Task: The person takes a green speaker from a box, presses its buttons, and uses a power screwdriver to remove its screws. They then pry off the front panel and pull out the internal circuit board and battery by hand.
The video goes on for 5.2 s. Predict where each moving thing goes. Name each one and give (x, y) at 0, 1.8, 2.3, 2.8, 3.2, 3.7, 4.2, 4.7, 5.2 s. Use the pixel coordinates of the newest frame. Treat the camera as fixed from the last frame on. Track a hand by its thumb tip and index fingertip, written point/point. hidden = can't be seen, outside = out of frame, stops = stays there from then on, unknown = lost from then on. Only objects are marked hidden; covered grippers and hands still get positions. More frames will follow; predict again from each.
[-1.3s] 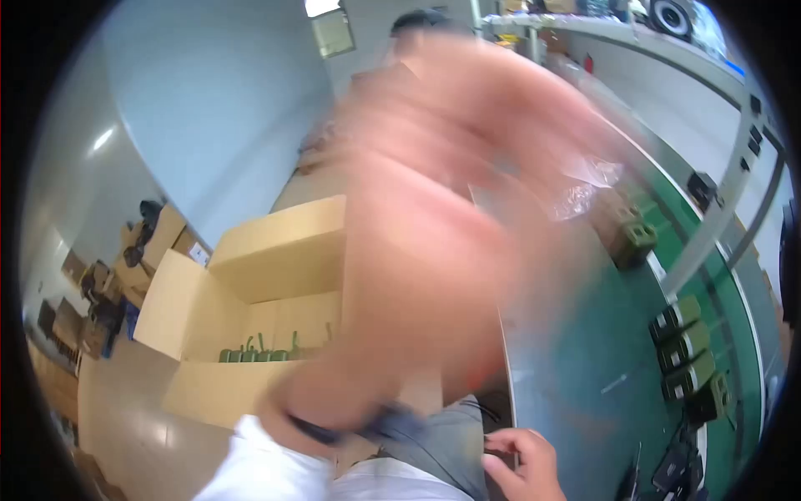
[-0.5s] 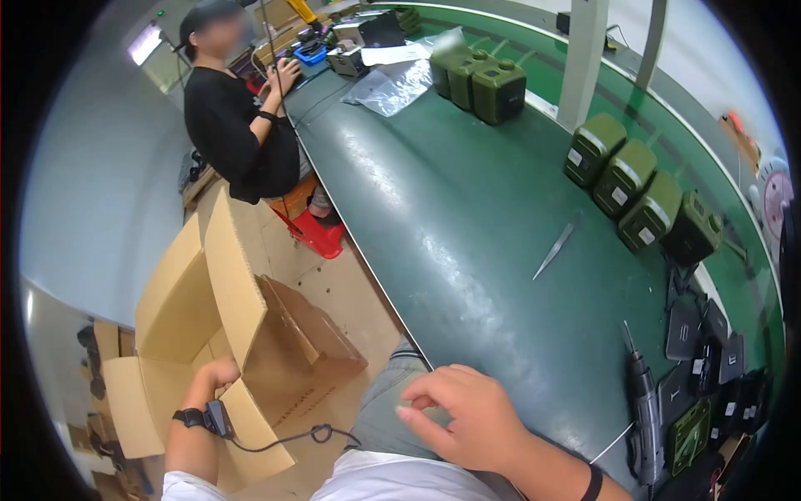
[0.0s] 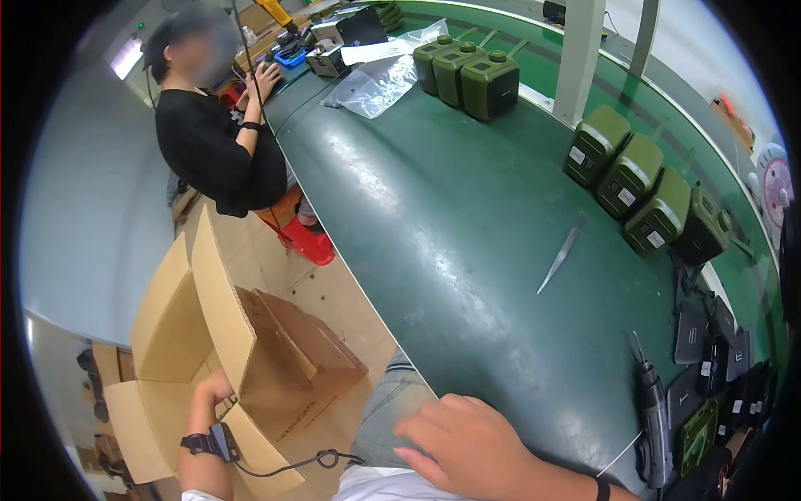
green speaker with strap: hidden hidden hidden (187, 348) (244, 249) (589, 335) (528, 280) (521, 285) (555, 314)

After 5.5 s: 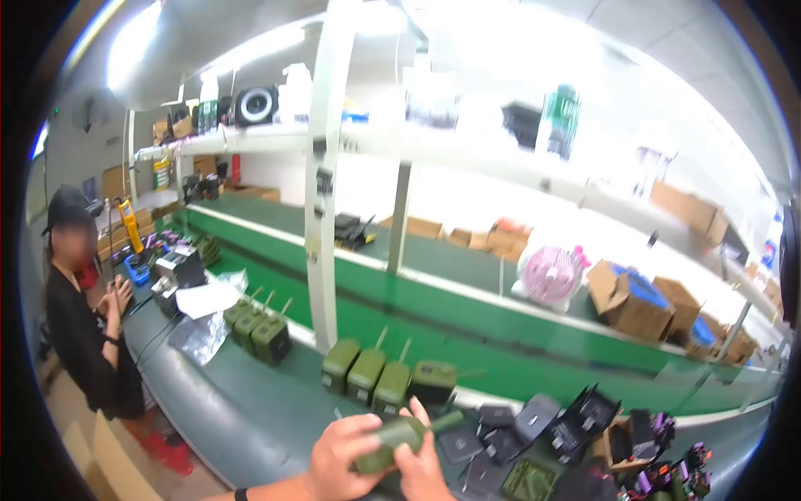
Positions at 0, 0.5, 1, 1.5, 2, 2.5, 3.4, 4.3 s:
green speaker with strap: (389, 445) (542, 435) (520, 431) (519, 428) (515, 428) (509, 433) (454, 416) (413, 463)
left hand: (393, 463)/(368, 436) (536, 478)/(541, 409) (520, 475)/(525, 408) (517, 474)/(524, 416) (517, 474)/(523, 410) (506, 460)/(515, 402) (454, 415)/(436, 373) (414, 442)/(415, 426)
right hand: (395, 438)/(408, 407) outside/(572, 413) (522, 477)/(555, 387) (524, 471)/(549, 381) (523, 472)/(540, 381) (517, 473)/(535, 380) (646, 500)/(660, 394) (627, 477)/(630, 493)

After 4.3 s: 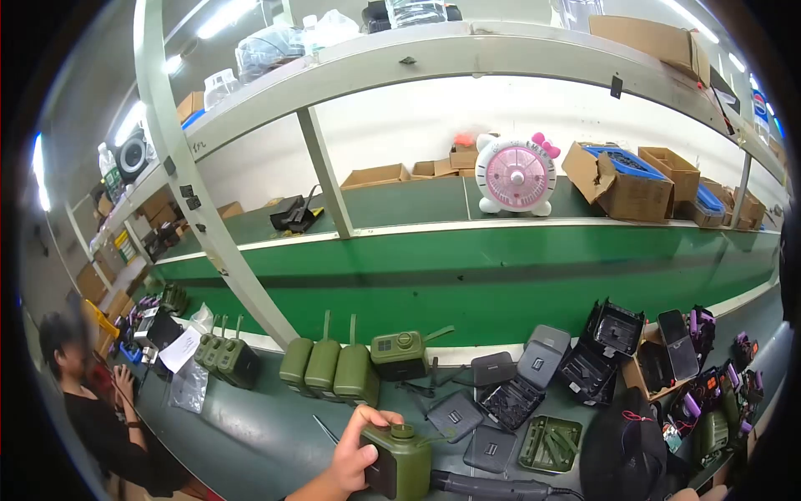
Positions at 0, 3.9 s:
green speaker with strap: (396, 461) (394, 431)
left hand: (372, 448)/(381, 422) (339, 415)/(317, 366)

